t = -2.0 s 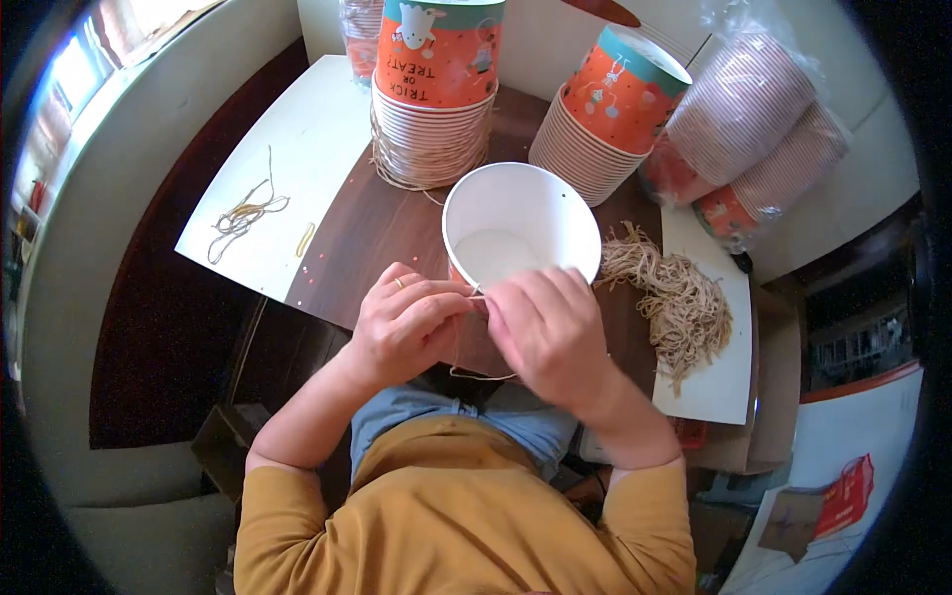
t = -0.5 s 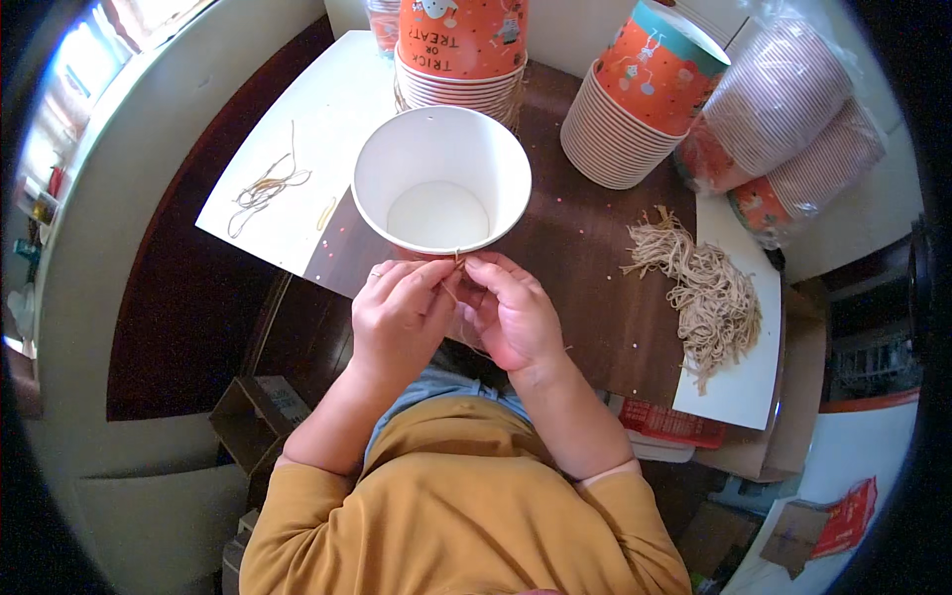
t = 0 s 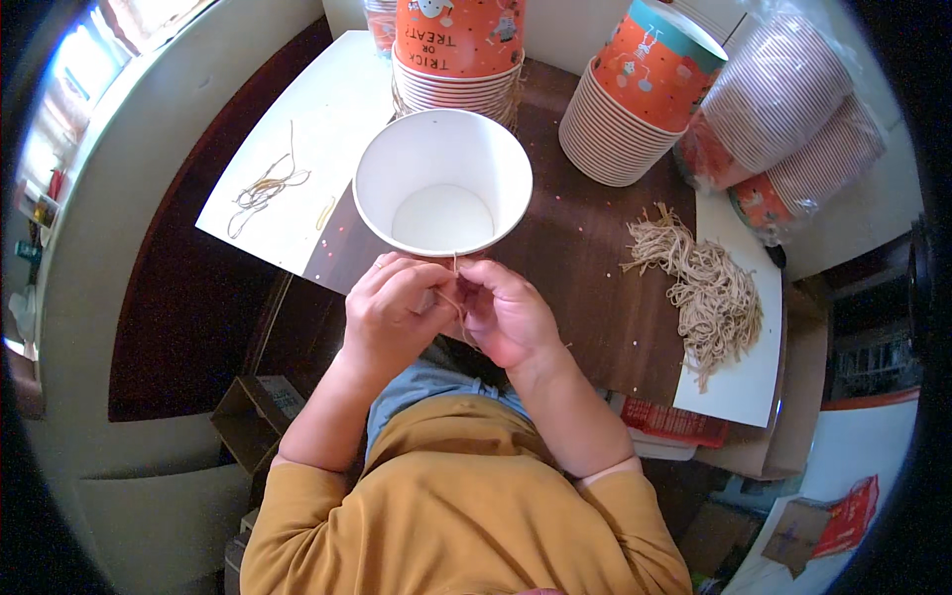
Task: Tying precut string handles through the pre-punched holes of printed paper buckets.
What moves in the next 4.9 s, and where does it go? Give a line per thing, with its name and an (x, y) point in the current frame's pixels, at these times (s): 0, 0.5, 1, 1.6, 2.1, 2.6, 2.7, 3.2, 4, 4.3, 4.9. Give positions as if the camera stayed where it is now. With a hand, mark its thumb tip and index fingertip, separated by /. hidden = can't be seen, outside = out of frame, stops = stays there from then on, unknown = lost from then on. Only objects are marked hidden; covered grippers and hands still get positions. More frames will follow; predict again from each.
orange printed paper bucket with white interior: (443, 184) (437, 178) (436, 180) (410, 222) (514, 234) (594, 257) (566, 242) stops
tan precut string: (455, 303) (448, 309) (421, 273) (397, 331) (462, 259) (512, 214) (523, 202) (626, 243) (591, 206) (539, 256) (548, 260)
left hand: (441, 281)/(440, 275) (430, 279)/(429, 267) (419, 289)/(417, 274) (371, 315)/(380, 292) (342, 205)/(354, 170) (476, 165)/(502, 163) (460, 143)/(484, 144) (490, 161)/(497, 155) (514, 240)/(507, 236) (507, 243)/(494, 243) (460, 215)/(465, 202)
right hand: (470, 260)/(451, 257) (482, 253)/(462, 253) (424, 279)/(424, 254) (409, 317)/(415, 308) (578, 311)/(579, 302) (546, 256)/(531, 222) (538, 237)/(530, 259) (632, 238)/(638, 255) (615, 205)/(619, 203) (511, 261)/(489, 169) (507, 213)/(508, 224)

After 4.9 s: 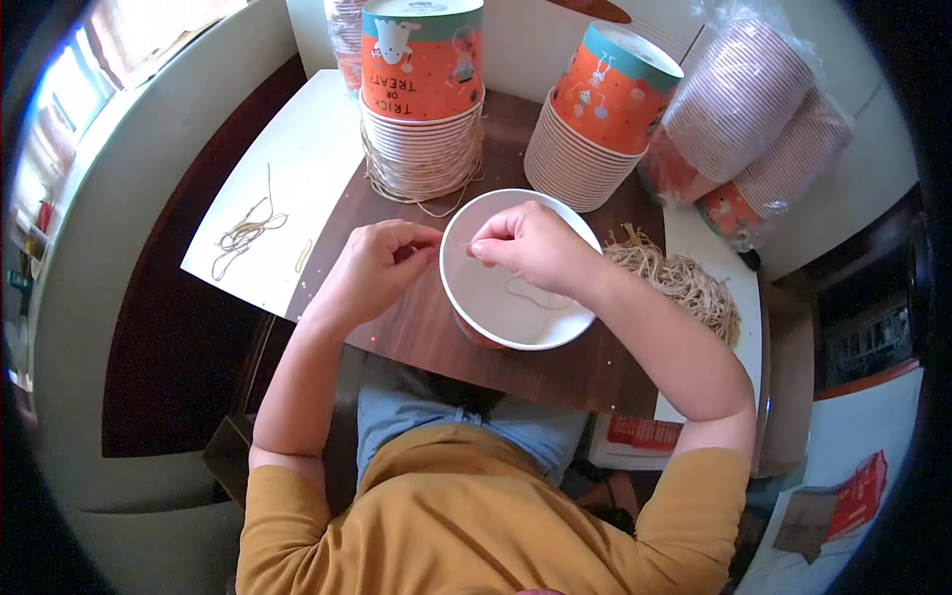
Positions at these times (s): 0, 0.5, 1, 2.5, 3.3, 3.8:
orange printed paper bucket with white interior: (519, 274) (520, 274) (508, 287) (523, 281) (439, 259) (429, 255)
tan precut string: (516, 292) (512, 292) (472, 307) (465, 323) (437, 300) (424, 282)
left hand: (429, 255)/(434, 241) (435, 254)/(443, 237) (429, 301)/(434, 306) (460, 340)/(458, 331) (443, 343)/(441, 346) (418, 332)/(411, 330)
right hand: (474, 250)/(475, 259) (456, 249)/(460, 260) (477, 349)/(494, 307) (484, 357)/(491, 350) (463, 348)/(466, 329) (447, 343)/(443, 332)

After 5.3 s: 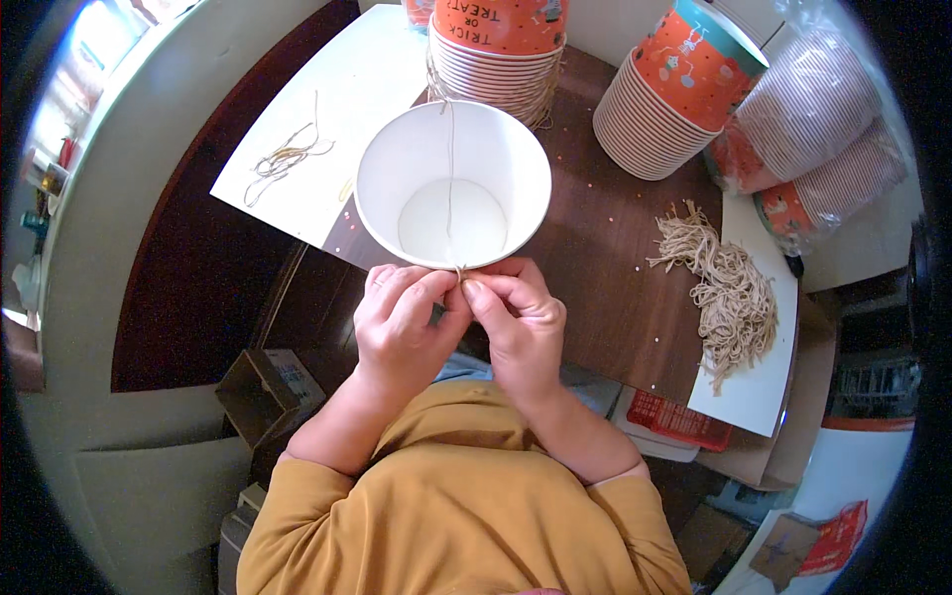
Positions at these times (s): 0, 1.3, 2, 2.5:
orange printed paper bucket with white interior: (452, 186) (439, 187) (470, 171) (446, 186)
tan precut string: (451, 216) (441, 229) (446, 250) (436, 256)
left hand: (452, 284)/(450, 279) (434, 308)/(428, 302) (438, 281)/(434, 276) (432, 279)/(420, 280)
right hand: (471, 284)/(465, 277) (466, 277)/(448, 279) (454, 287)/(454, 264) (427, 288)/(439, 275)

